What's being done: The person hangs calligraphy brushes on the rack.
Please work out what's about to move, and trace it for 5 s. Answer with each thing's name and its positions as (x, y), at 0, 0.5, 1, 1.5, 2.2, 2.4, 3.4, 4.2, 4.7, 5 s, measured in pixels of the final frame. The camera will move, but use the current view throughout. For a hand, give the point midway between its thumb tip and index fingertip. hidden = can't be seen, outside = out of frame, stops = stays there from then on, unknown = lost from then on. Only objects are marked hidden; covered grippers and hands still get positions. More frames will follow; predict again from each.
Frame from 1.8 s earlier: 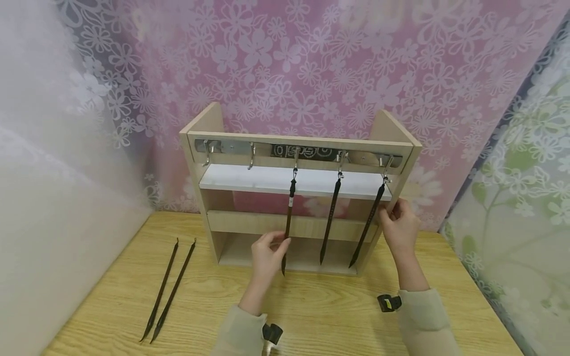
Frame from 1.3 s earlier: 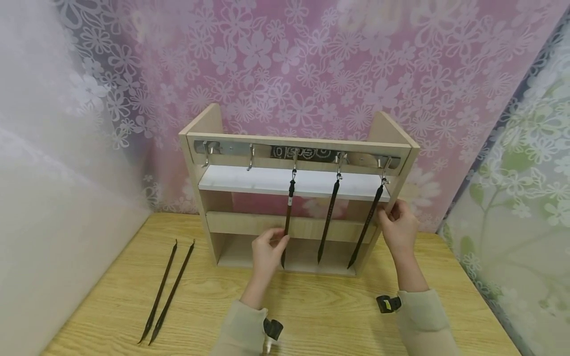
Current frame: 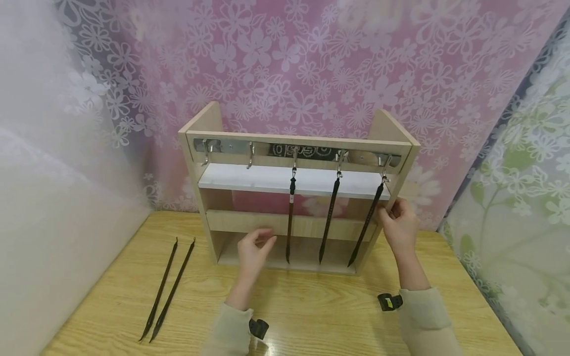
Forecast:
dark calligraphy brush: (160, 290) (160, 290) (160, 290) (160, 290) (160, 290) (160, 290) (161, 290) (158, 274) (161, 267) (165, 261)
left hand: (280, 234) (239, 249) (194, 262) (176, 267) (169, 272) (169, 275) (169, 286) (164, 273) (168, 266) (173, 263)

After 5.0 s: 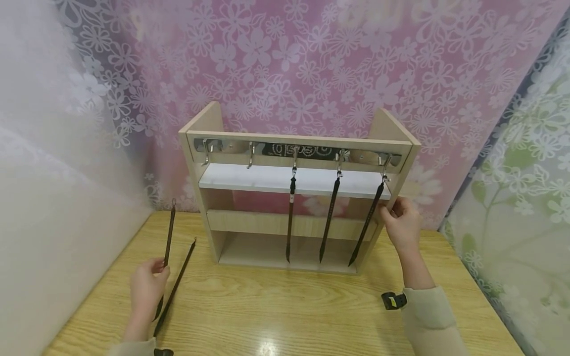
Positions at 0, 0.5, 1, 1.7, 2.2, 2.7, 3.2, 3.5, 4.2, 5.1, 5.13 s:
dark calligraphy brush: (166, 261) (178, 253) (198, 244) (227, 231) (241, 226) (244, 226) (246, 225) (247, 221) (251, 214) stops
left hand: (174, 263) (185, 257) (206, 251) (234, 241) (248, 236) (250, 236) (253, 234) (253, 231) (257, 224) stops

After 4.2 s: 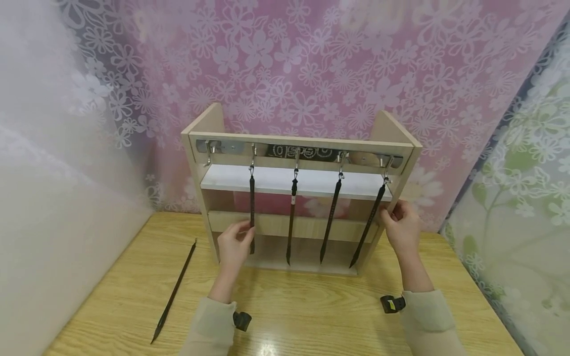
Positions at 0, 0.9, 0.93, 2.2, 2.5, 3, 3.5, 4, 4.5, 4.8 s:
left hand: (259, 225) (260, 227) (259, 227) (201, 259) (194, 260) (189, 268) (189, 275) (190, 280) stops

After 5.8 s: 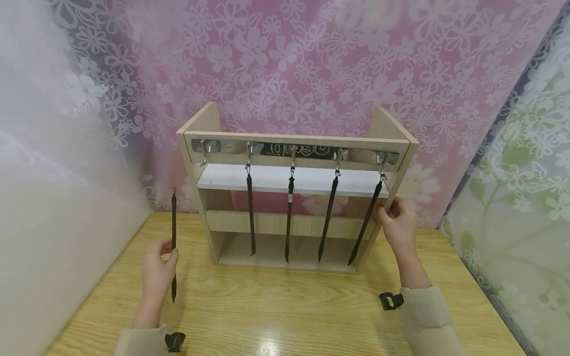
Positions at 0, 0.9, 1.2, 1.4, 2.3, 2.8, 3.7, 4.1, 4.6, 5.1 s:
dark calligraphy brush: (174, 246) (193, 230) (196, 227) (197, 226) (195, 224) (191, 223) (192, 223) (192, 222) (191, 220) (189, 219)
left hand: (181, 245) (200, 232) (203, 229) (204, 227) (202, 225) (200, 223) (200, 225) (199, 226) (197, 223) (194, 222)

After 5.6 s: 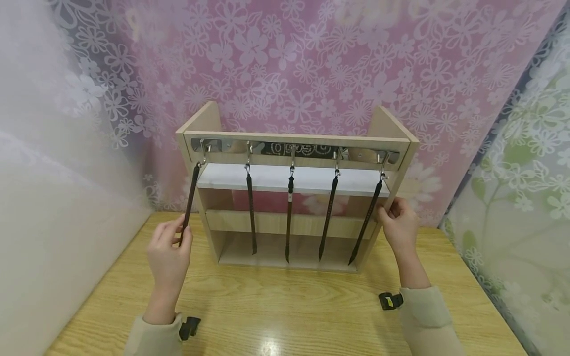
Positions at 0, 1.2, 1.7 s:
dark calligraphy brush: (186, 219) (194, 221) (208, 217)
left hand: (192, 221) (201, 224) (217, 222)

